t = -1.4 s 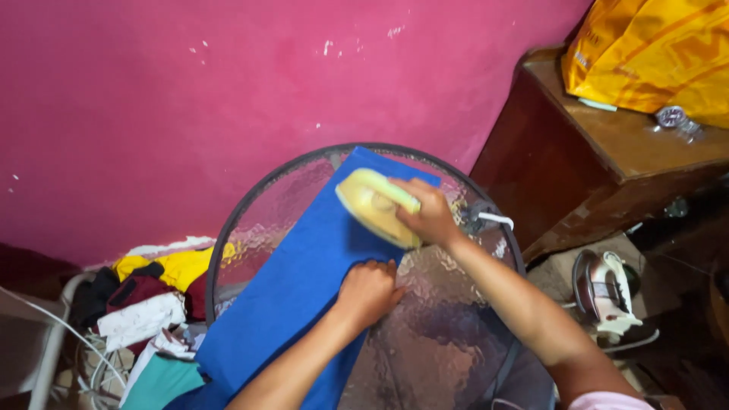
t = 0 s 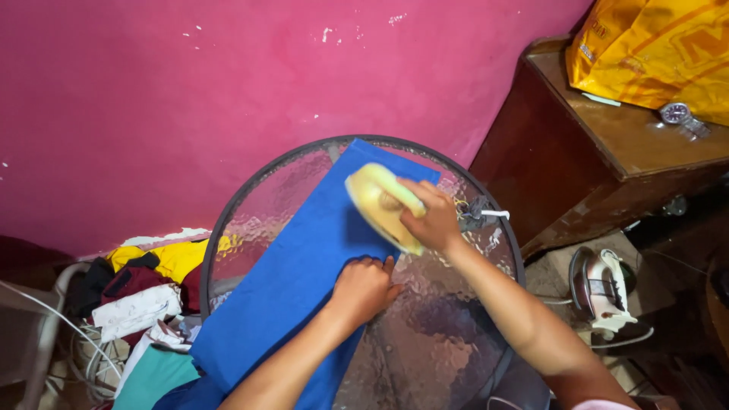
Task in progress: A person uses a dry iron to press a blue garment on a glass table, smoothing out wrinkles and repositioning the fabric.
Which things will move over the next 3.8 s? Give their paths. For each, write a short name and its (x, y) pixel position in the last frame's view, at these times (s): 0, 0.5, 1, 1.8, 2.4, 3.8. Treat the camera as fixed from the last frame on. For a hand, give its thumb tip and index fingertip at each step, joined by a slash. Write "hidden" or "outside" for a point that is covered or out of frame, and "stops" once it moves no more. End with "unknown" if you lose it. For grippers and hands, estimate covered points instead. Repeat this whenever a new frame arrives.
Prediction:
pale yellow dry iron: (385, 206) (393, 200) (386, 174) (375, 185) (412, 171) (389, 173)
left hand: (401, 290)/(390, 259) (400, 290)/(390, 260) (399, 290)/(390, 263) (364, 248)/(335, 223) (369, 253)/(335, 224) (369, 254)/(335, 224)
right hand: (405, 209)/(396, 180) (412, 196)/(406, 167) (401, 174)/(395, 145) (391, 180)/(382, 151) (428, 172)/(433, 144) (405, 171)/(402, 143)

